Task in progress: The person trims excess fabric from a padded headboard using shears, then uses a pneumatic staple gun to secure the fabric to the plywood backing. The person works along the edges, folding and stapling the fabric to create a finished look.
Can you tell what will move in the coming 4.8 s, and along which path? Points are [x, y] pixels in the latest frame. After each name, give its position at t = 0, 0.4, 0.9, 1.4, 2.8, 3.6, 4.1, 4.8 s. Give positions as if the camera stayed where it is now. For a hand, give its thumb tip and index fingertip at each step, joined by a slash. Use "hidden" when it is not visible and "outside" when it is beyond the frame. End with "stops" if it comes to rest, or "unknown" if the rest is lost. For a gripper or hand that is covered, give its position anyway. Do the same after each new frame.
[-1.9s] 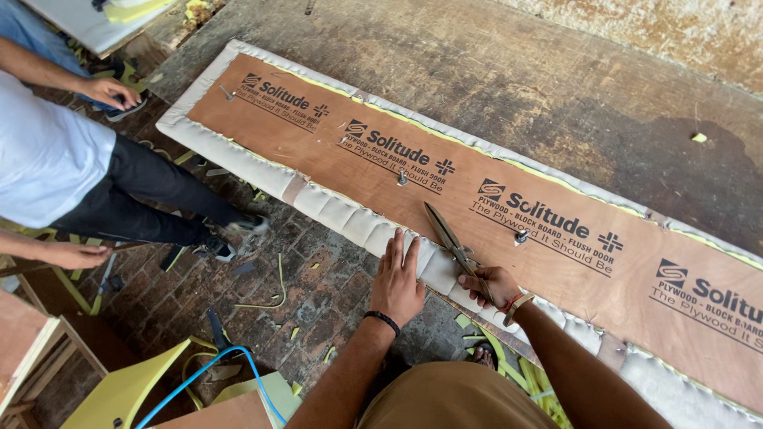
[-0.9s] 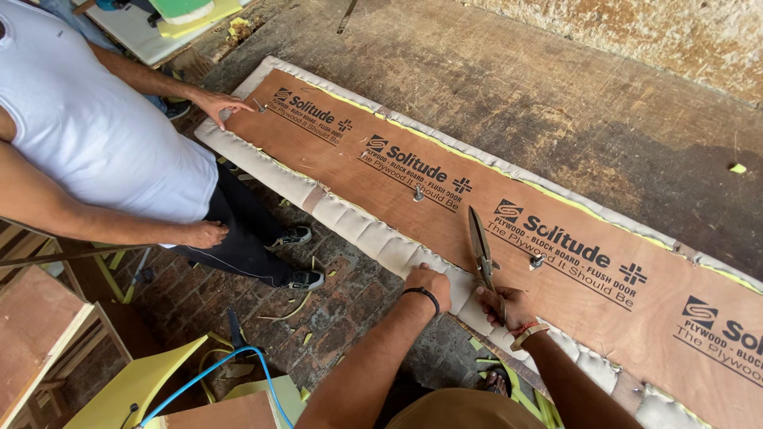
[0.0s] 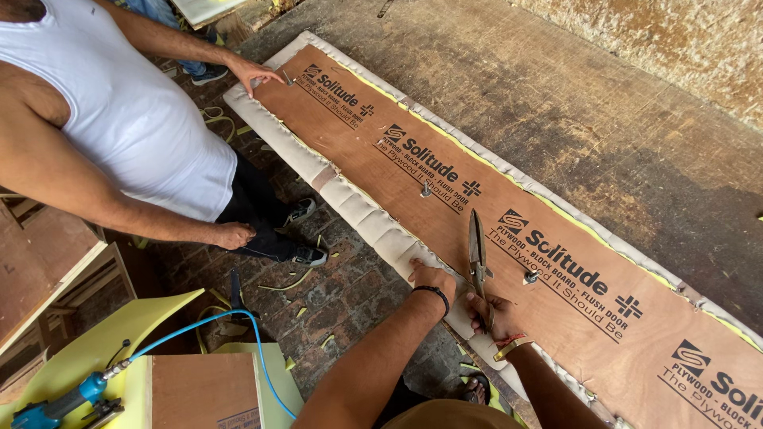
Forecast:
large metal shears: [478, 269] [481, 269] [482, 270] [479, 269] [561, 371] [567, 374] [568, 352] hidden
left hand: [436, 299]/[429, 286] [436, 297]/[432, 290] [439, 304]/[437, 291] [438, 308]/[434, 285] [473, 333]/[484, 303] [441, 322]/[456, 300] [428, 332]/[435, 323] [427, 360]/[430, 350]
right hand: [470, 294]/[470, 308] [472, 294]/[474, 308] [473, 293]/[473, 308] [469, 291]/[469, 306] [559, 413]/[567, 409] [563, 413]/[570, 414] [478, 318]/[495, 328] [473, 312]/[484, 317]

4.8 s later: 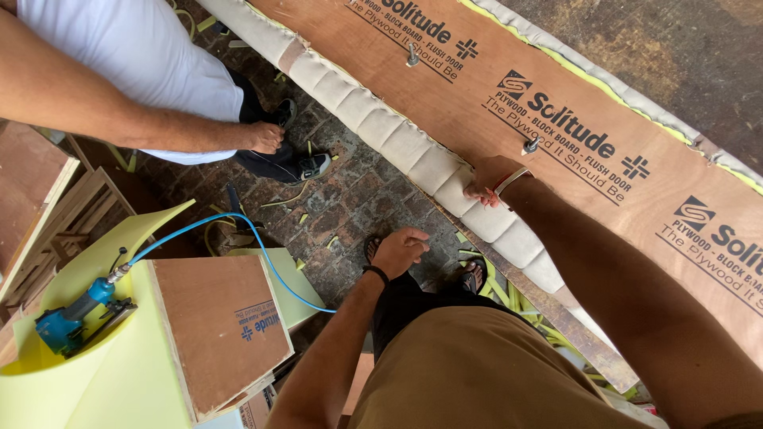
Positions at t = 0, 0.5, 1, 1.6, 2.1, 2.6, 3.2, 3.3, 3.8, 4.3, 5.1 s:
left hand: [422, 245]/[426, 236] [457, 250]/[453, 213] [458, 251]/[452, 210] [457, 251]/[452, 211] [442, 215]/[452, 202] [458, 211]/[466, 201] [435, 175]/[462, 179] [415, 165]/[456, 167] [334, 142]/[351, 136] [417, 186]/[431, 187] [454, 173]/[462, 173]

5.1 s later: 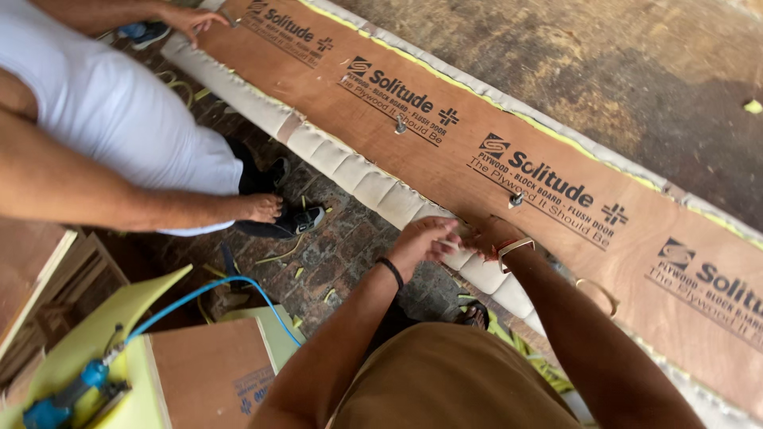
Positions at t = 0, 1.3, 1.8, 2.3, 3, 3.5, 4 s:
left hand: [448, 228]/[456, 227] [437, 298]/[459, 250] [435, 294]/[462, 252] [435, 302]/[464, 253] [443, 244]/[453, 209] [533, 187]/[531, 156] [490, 175]/[485, 170]
right hand: [464, 242]/[471, 243] [465, 255]/[479, 253] [467, 256]/[483, 256] [470, 256]/[484, 260] [538, 288]/[571, 268] [535, 292]/[567, 266] [576, 320]/[575, 294]

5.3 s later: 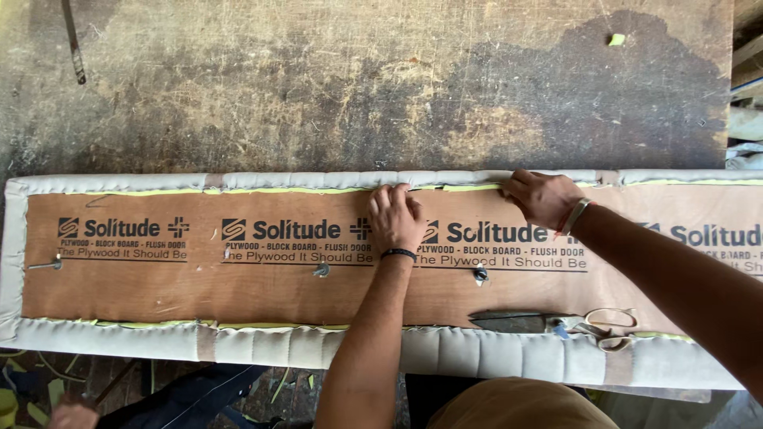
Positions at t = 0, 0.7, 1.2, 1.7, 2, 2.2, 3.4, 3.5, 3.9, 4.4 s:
left hand: [411, 200]/[404, 187] [408, 203]/[398, 189] [405, 203]/[396, 188] [428, 194]/[406, 185] [432, 194]/[405, 183] [431, 195]/[403, 183] [431, 195]/[401, 181] [432, 194]/[402, 180] [430, 195]/[399, 181] [424, 195]/[397, 180]
right hand: [505, 198]/[502, 186] [496, 194]/[482, 181] [487, 185]/[472, 180] [481, 194]/[457, 187] [479, 187]/[462, 176] [481, 185]/[472, 179] [540, 191]/[538, 183] [533, 193]/[520, 181] [510, 188]/[498, 181] [586, 197]/[616, 166]

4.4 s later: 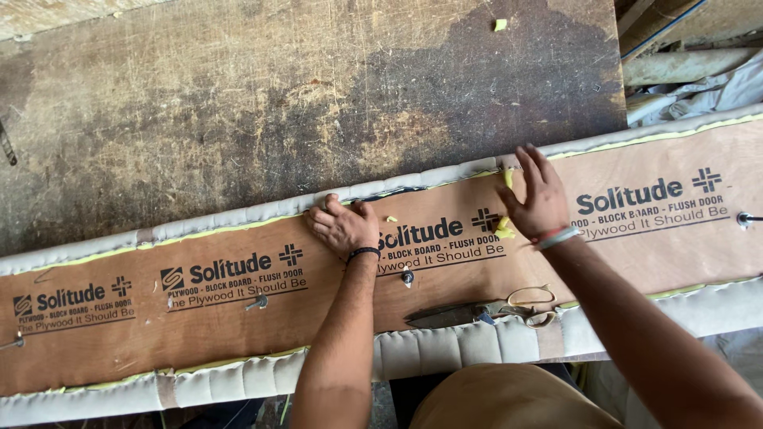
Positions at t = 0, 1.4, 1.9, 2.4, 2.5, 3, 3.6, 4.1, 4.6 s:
left hand: [360, 205]/[329, 196] [336, 282]/[334, 277] [198, 246]/[201, 245] [213, 225]/[208, 232] [218, 226]/[214, 230] [214, 249]/[212, 245] [219, 246]/[221, 245] [220, 245]/[217, 246] [221, 246]/[211, 247]
right hand: [497, 183]/[520, 147] [415, 261]/[408, 255] [301, 251]/[296, 244] [276, 246]/[279, 239] [273, 245]/[275, 237] [213, 234]/[200, 234] [240, 226]/[233, 220] [239, 221]/[235, 221] [237, 221]/[228, 216]

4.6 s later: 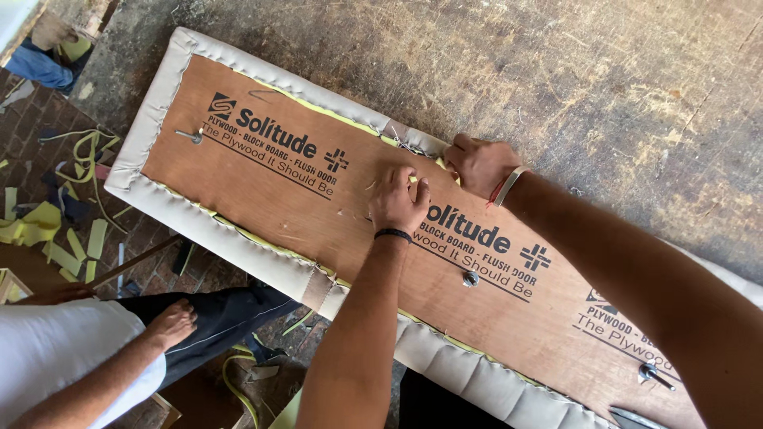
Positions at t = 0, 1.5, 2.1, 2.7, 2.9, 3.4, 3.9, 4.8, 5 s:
long yellow foam strip: [451, 170] [461, 200] [465, 194] [489, 208] stops
left hand: [424, 180]/[413, 173] [421, 179]/[409, 175] [425, 172]/[414, 170] [464, 191]/[444, 184] stops
right hand: [454, 166]/[449, 155] [484, 177]/[482, 172] [487, 197]/[474, 179] [515, 208]/[514, 193] [501, 208]/[495, 195] [546, 178]/[539, 155] [505, 203]/[511, 195] [560, 214]/[541, 204] [516, 205]/[508, 198]

